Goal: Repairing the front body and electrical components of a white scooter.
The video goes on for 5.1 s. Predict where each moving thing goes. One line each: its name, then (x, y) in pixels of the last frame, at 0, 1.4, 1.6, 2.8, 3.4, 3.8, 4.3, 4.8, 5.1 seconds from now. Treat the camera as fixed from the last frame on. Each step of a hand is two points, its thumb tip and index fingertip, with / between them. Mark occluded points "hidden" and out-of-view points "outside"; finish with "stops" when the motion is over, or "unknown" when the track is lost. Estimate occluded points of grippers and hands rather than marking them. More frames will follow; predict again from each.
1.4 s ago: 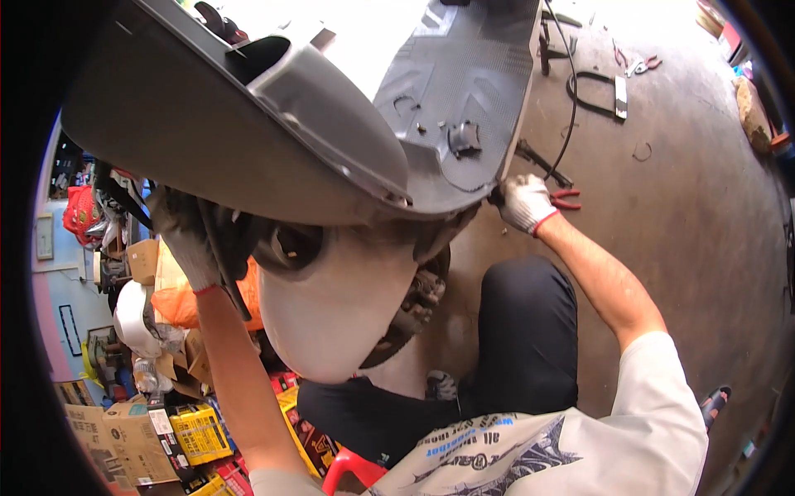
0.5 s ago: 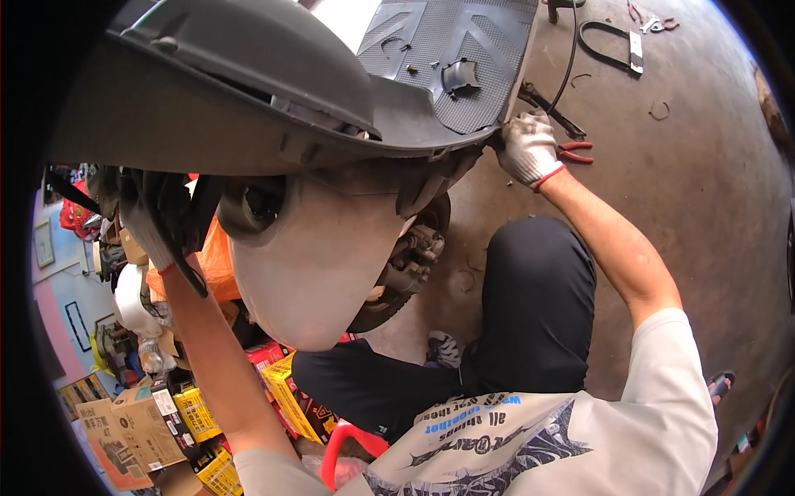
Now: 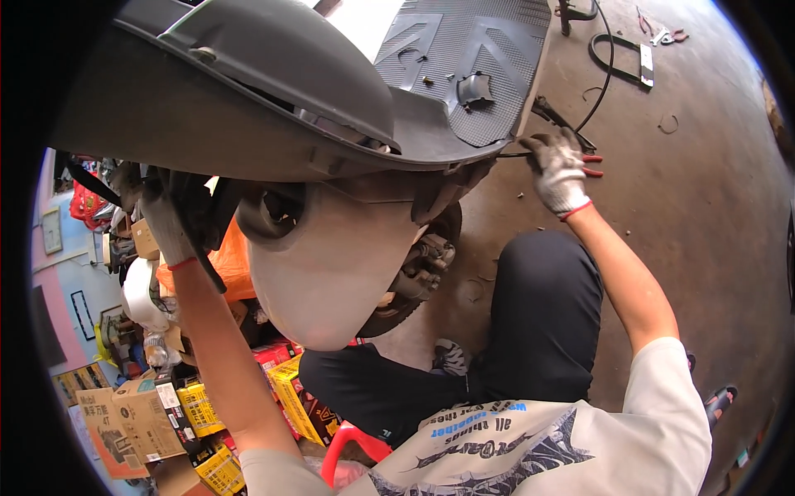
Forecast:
long black control cable: (599, 99) (562, 71) (585, 76) (530, 133) (527, 131) (521, 143) (515, 147) (547, 104) (546, 102)
left hand: (201, 171)/(199, 154) (167, 178)/(173, 170) (167, 174)/(168, 166) (180, 200)/(183, 170) (164, 192)/(176, 170) (147, 171)/(171, 136) (157, 171)/(176, 141) (206, 176)/(192, 155) (200, 171)/(184, 143)
right hand: (536, 156)/(529, 140) (499, 145)/(499, 148) (509, 126)/(504, 131) (527, 72)/(523, 65) (523, 126)/(522, 125) (513, 134)/(503, 142) stops

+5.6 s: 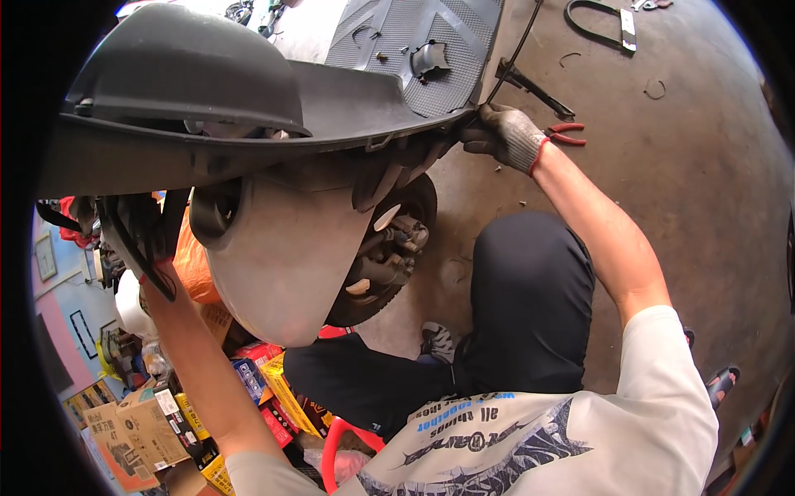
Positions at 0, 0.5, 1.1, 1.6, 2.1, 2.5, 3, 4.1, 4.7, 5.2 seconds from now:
long black control cable: (512, 62) (508, 56) (517, 52) (526, 57) (495, 92) (483, 92) (504, 30) (469, 107) (509, 98) (507, 98)
left hand: (156, 183)/(141, 159) (311, 339)/(319, 317) (452, 125)/(463, 127) (459, 130)/(474, 128) (461, 127)/(475, 124) (451, 127)/(466, 119) (448, 130)/(464, 121) (458, 121)/(470, 119) (465, 128)/(474, 129) (464, 130)/(470, 132)
right hand: (480, 103)/(464, 113) (473, 110)/(462, 116) (472, 112)/(465, 123) (531, 43)/(532, 37) (504, 44)/(501, 38) (492, 48)/(488, 45) (493, 51)/(491, 49) (490, 99)/(480, 89) (481, 108)/(469, 112) (489, 108)/(477, 112)

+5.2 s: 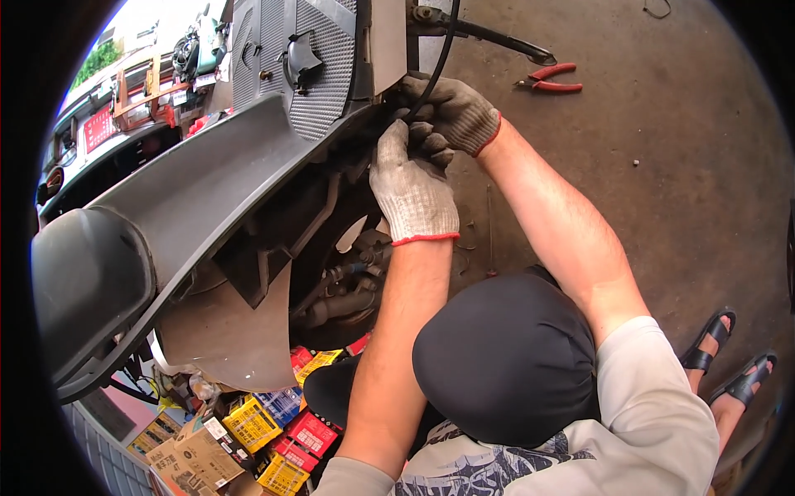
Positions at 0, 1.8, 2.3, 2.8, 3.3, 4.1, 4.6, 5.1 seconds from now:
long black control cable: (442, 60) (458, 29) (425, 57) (415, 83) (407, 90) (400, 94) (412, 92) (420, 84)
left hand: (395, 122)/(406, 120) (399, 133)/(408, 125) (397, 119)/(412, 116) (391, 126)/(399, 118) (383, 126)/(397, 115) (380, 126)/(387, 111) (389, 106)/(392, 99) (398, 103)/(395, 101)
right hand: (417, 82)/(403, 94) (480, 16)/outside (424, 0)/outside (404, 9)/outside outside (404, 38)/(393, 43) (405, 50)/(395, 49) (417, 35)/(405, 40)

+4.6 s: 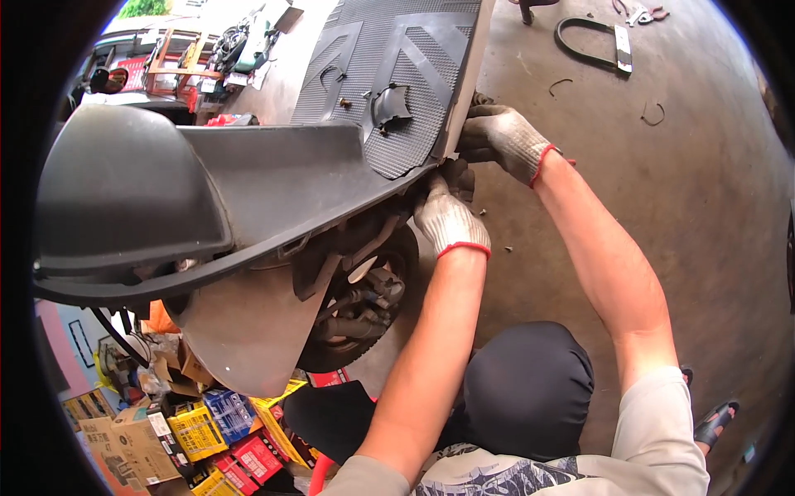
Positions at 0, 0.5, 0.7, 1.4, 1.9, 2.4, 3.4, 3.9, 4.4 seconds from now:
long black control cable: (452, 159) (457, 154) (101, 317) (124, 335) (121, 338) (107, 310) (239, 130) (289, 89) (253, 12)
left hand: (431, 165)/(432, 160) (437, 165)/(432, 162) (437, 161)/(435, 160) (438, 159)/(435, 157) (437, 162)/(438, 155) (443, 196)/(441, 181) (415, 329)/(429, 293) (157, 322)/(166, 306) (163, 204)/(151, 180)
right hand: (460, 124)/(448, 120) (469, 114)/(456, 114) (479, 95)/(457, 109) (466, 85)/(445, 97) (485, 79)/(458, 86) (482, 133)/(471, 134) (479, 175)/(476, 166) (477, 142)/(472, 145) (536, 120)/(523, 125)

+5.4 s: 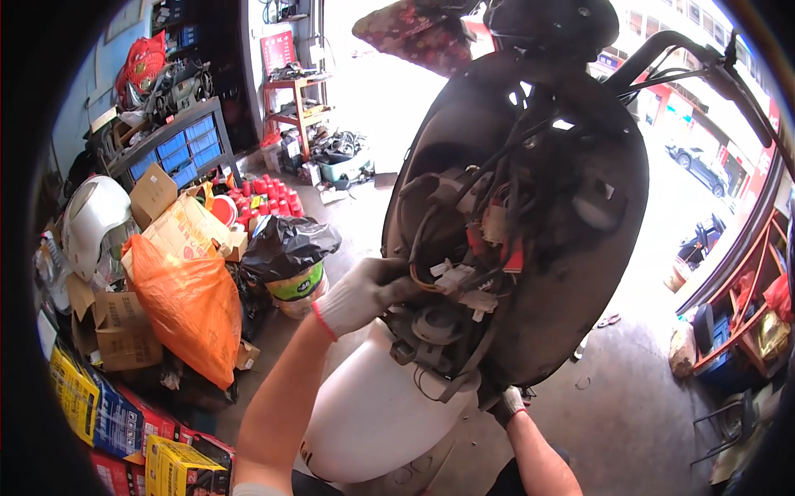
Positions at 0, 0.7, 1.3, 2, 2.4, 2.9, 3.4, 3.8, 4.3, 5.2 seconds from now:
long black control cable: (420, 254) (420, 254) (421, 247) (416, 254) (416, 262) (417, 254) (418, 258) (424, 260) (430, 269) (404, 253)
left hand: (425, 292)/(422, 286) (422, 274)/(421, 263) (415, 275)/(421, 259) (396, 279)/(401, 263) (409, 282)/(409, 272) (413, 280)/(408, 278) (401, 272)/(400, 272) (410, 284)/(412, 274) (418, 297)/(417, 279) (398, 268)/(394, 262)
right hand: (505, 383)/(496, 382) (638, 315)/(634, 300) (528, 154)/(519, 129) (533, 167)/(523, 143) (522, 172)/(513, 140) (504, 183)/(486, 166) (519, 189)/(504, 174) (522, 190)/(511, 170) (524, 196)/(511, 173) (452, 238)/(448, 205)

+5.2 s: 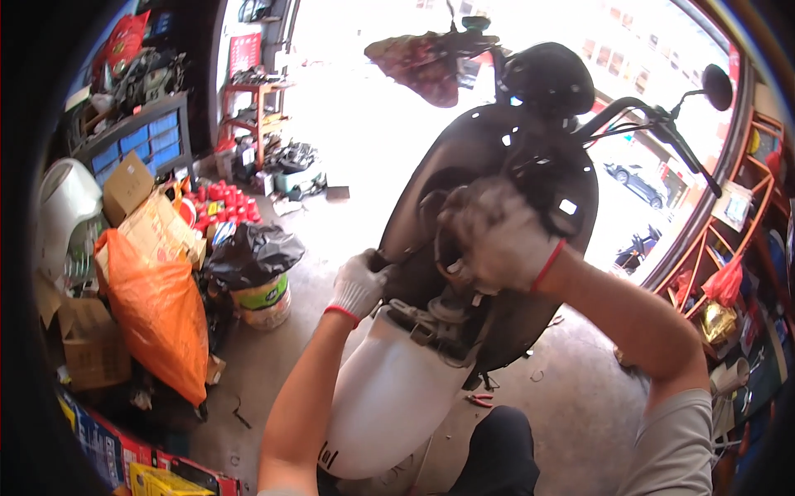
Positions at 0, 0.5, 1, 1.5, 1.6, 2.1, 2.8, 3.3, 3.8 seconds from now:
long black control cable: (407, 254) (440, 209) (605, 131) (605, 131) (604, 129) (610, 137) (626, 140) (641, 118) (657, 135)
left hand: (394, 269)/(386, 264) (429, 219)/(422, 206) (476, 197)/(461, 190) (479, 196)/(459, 190) (477, 196)/(457, 189) (478, 196)/(460, 188) (606, 148)/(614, 132) (618, 112)/(621, 103) (643, 121)/(639, 116)
right hand: (463, 240)/(457, 215) (467, 269)/(473, 202) (705, 172)/(712, 155) (702, 166)/(696, 156) (663, 170)/(657, 161) (639, 124)/(633, 133) (656, 140)/(643, 135) (678, 137)/(670, 129) (684, 165)/(674, 154)

